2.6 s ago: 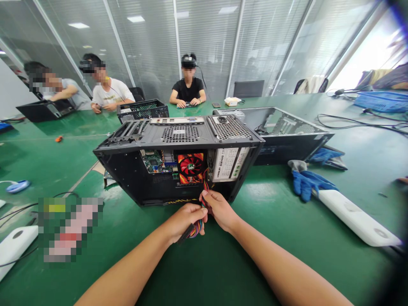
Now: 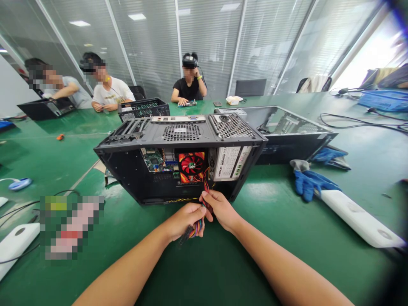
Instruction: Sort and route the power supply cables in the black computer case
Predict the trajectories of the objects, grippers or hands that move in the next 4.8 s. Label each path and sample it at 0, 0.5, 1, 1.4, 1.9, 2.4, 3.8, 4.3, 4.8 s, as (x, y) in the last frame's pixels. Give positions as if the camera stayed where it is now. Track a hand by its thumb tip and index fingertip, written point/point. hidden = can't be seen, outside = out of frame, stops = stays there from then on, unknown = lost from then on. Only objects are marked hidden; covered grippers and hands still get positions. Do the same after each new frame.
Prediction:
left hand: (208, 208)/(212, 221) (207, 211)/(207, 221) (209, 211)/(208, 220) (206, 211)/(205, 222) (205, 211)/(203, 223) (205, 210)/(203, 222) (204, 209)/(201, 222) (204, 210)/(199, 222) (204, 210)/(203, 220)

